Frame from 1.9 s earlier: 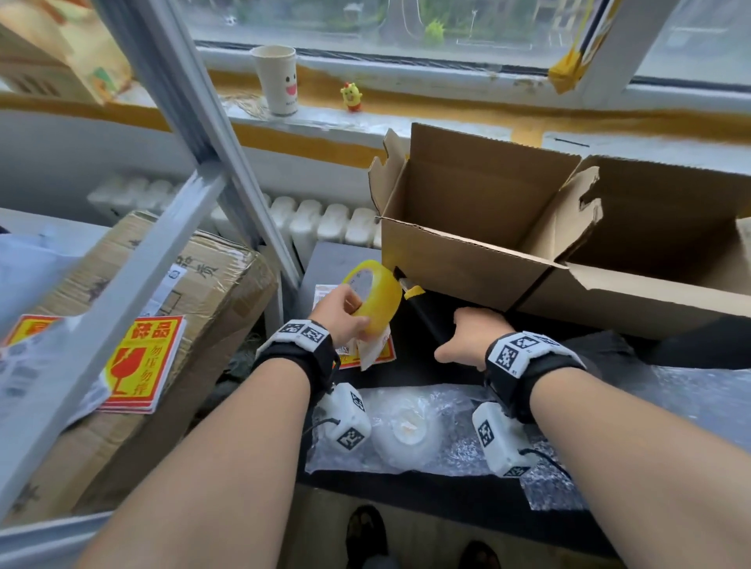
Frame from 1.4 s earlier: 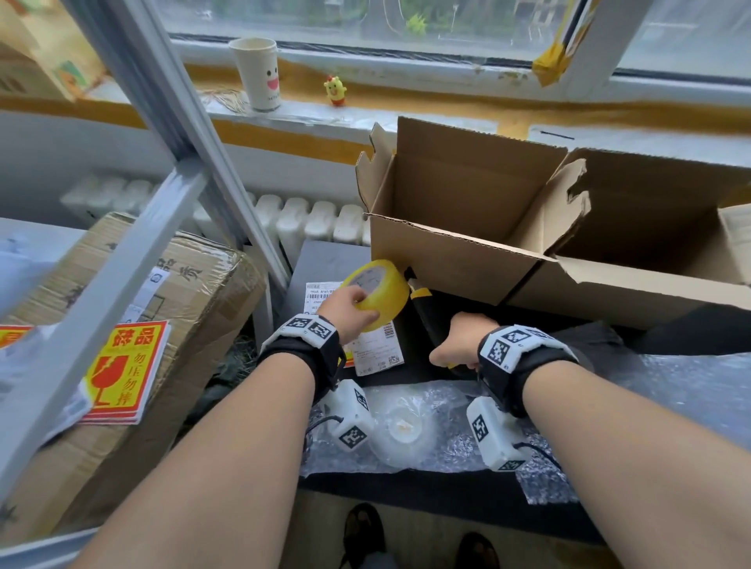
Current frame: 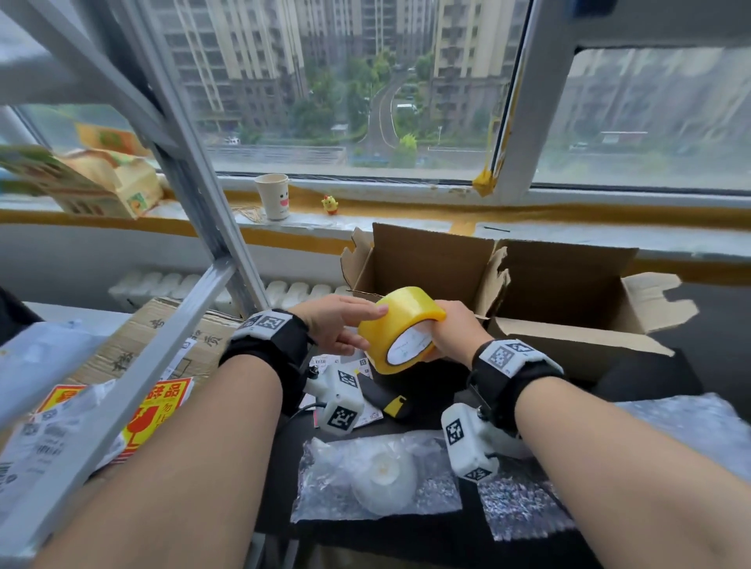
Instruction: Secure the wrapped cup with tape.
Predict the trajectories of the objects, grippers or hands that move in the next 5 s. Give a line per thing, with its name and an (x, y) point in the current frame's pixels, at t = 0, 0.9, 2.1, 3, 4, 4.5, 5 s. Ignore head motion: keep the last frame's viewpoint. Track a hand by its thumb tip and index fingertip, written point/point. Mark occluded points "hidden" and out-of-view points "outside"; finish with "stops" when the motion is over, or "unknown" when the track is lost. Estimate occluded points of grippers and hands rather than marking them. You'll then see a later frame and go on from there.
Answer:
yellow packing tape roll: (401, 330) (479, 292) (547, 304) (579, 327) (585, 332) (577, 340) (575, 336)
left hand: (390, 308)/(388, 314) (460, 280)/(464, 281) (552, 261)/(535, 291) (565, 295)/(568, 312) (580, 289)/(570, 299) (554, 300)/(558, 315) (556, 292)/(558, 304)
right hand: (420, 343)/(422, 330) (488, 292)/(489, 295) (579, 289)/(577, 305) (607, 296)/(603, 311) (611, 306)/(619, 322) (602, 311)/(603, 320) (601, 311)/(600, 319)

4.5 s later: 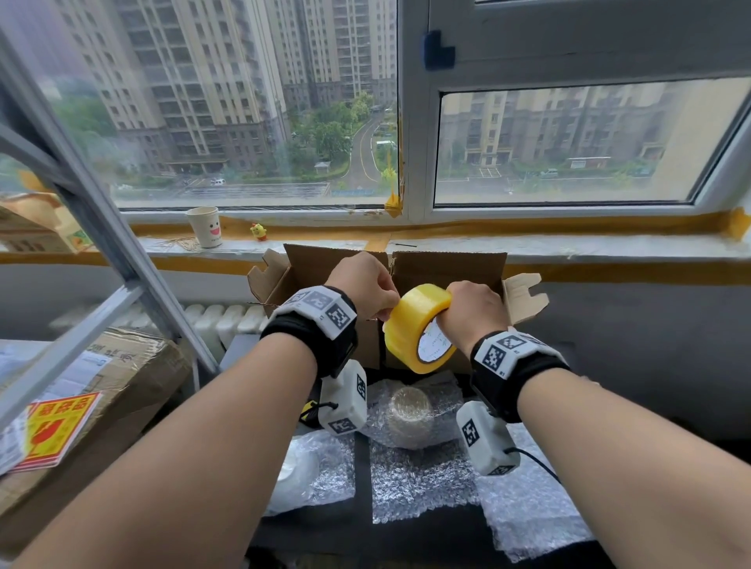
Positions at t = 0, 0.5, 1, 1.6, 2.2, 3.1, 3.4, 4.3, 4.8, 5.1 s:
yellow packing tape roll: (420, 328) (419, 325) (416, 321) (415, 314) (420, 320) (420, 337) (421, 334) (443, 314) (421, 318) (423, 311)
left hand: (393, 295)/(395, 307) (395, 288)/(396, 298) (393, 276)/(397, 281) (382, 250)/(390, 256) (408, 268)/(410, 271) (409, 288)/(403, 324) (404, 299)/(405, 314) (414, 312)/(423, 310) (418, 303)/(425, 308) (427, 297)/(430, 297)
right hand: (445, 303)/(448, 311) (444, 303)/(447, 311) (432, 309)/(436, 320) (422, 321)/(430, 318) (427, 322)/(435, 328) (428, 342)/(430, 330) (428, 342)/(432, 323) (432, 333)/(431, 328) (444, 305)/(444, 314) (445, 312)/(440, 313)

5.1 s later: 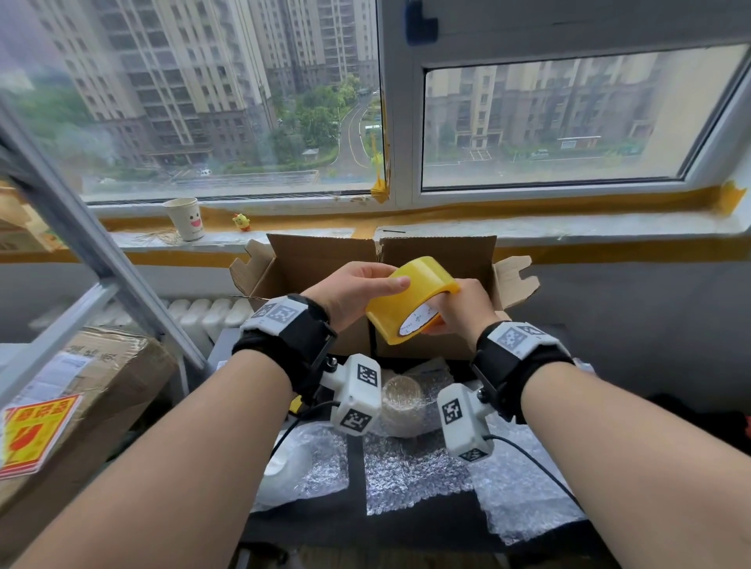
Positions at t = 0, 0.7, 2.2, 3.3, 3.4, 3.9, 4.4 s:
yellow packing tape roll: (411, 299) (422, 279) (404, 299) (409, 272) (403, 272) (365, 278) (347, 268)
left hand: (414, 285)/(417, 285) (402, 274)/(406, 270) (408, 282)/(406, 287) (395, 261)/(393, 255) (388, 259)/(390, 257) (353, 259)/(347, 265) (326, 246)/(339, 261)
right hand: (434, 299)/(429, 301) (415, 291)/(421, 289) (433, 294)/(434, 305) (397, 292)/(401, 290) (395, 288)/(400, 288) (398, 269)/(395, 285) (354, 274)/(361, 271)

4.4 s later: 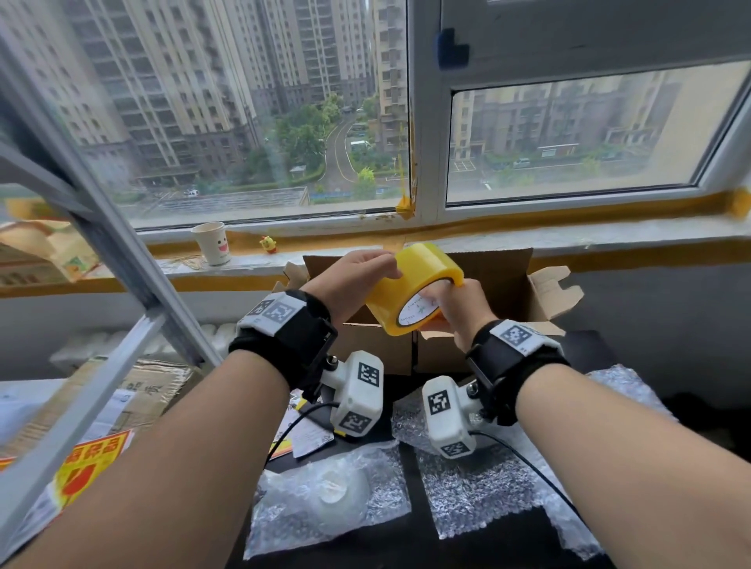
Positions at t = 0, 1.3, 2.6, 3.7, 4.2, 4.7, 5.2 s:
yellow packing tape roll: (414, 289) (402, 296) (398, 303) (412, 292) (419, 287) stops
left hand: (407, 269)/(408, 282) (384, 290)/(401, 283) (388, 298)/(407, 294) (402, 288)/(421, 280) (413, 275)/(423, 280) (415, 278)/(422, 282) (418, 272)/(417, 283)
right hand: (416, 293)/(422, 290) (403, 302)/(409, 299) (424, 291)/(428, 295) (423, 292)/(427, 301) (428, 291)/(429, 299) stops

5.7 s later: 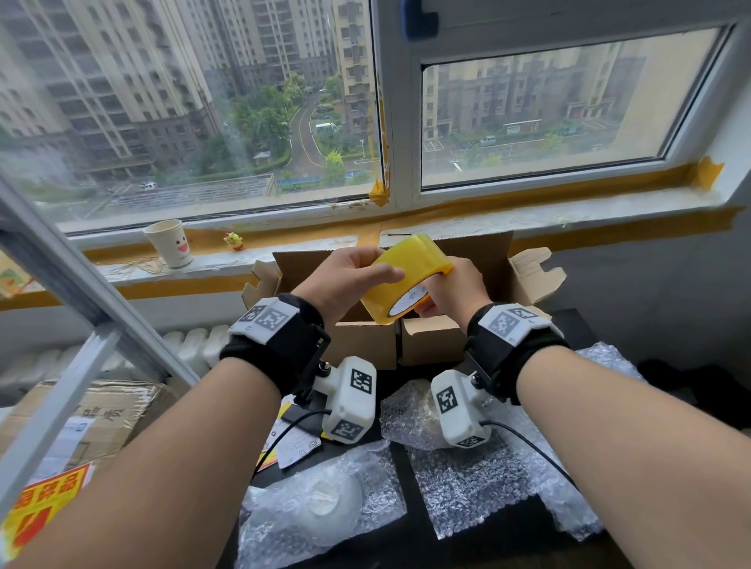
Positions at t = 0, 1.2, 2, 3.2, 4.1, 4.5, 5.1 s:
yellow packing tape roll: (405, 279) (393, 310) (382, 331) (375, 362) (375, 362) (373, 361) (361, 360)
left hand: (409, 273)/(407, 273) (371, 330)/(374, 290) (354, 345)/(365, 301) (332, 328)/(344, 330) (334, 326)/(343, 324) (326, 326)/(339, 330) (324, 327)/(321, 331)
right hand: (421, 276)/(424, 286) (382, 280)/(386, 295) (400, 319)/(386, 322) (345, 352)/(366, 354) (343, 351)/(356, 352) (341, 351)/(360, 352) (334, 349)/(352, 343)

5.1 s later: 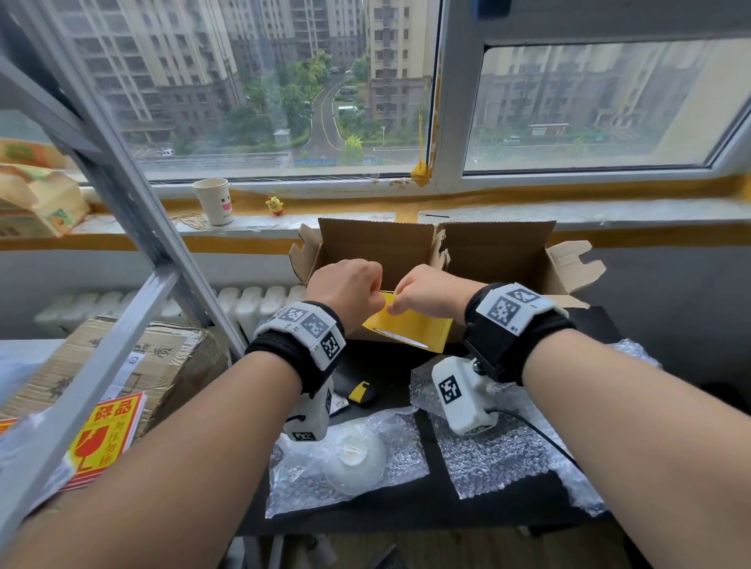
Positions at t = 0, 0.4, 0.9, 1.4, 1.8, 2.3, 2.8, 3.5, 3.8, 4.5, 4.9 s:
yellow packing tape roll: (408, 323) (395, 327) (384, 320) (369, 339) (361, 344) (347, 346) (340, 349) (340, 365) (322, 352) (281, 338) (274, 338)
black and yellow utility knife: (351, 387) (351, 387) (351, 387) (351, 387) (351, 387) (351, 387) (351, 387) (351, 387) (351, 387) (356, 397) (340, 358)
left hand: (377, 288)/(374, 291) (372, 299)/(362, 303) (345, 280)/(351, 281) (345, 312)/(336, 289) (336, 309)/(335, 316) (323, 299)/(320, 324) (313, 316)/(311, 318) (312, 293)/(314, 299) (303, 281)/(302, 286) (271, 289)/(271, 278) (274, 297)/(275, 286)
right hand: (385, 309)/(398, 308) (378, 305)/(383, 311) (360, 291)/(373, 295) (351, 313)/(368, 312) (346, 315)/(363, 312) (327, 320)/(343, 330) (328, 343)/(339, 346) (320, 346)/(345, 351) (318, 342)/(321, 350) (330, 401)/(337, 369) (340, 373)/(344, 357)

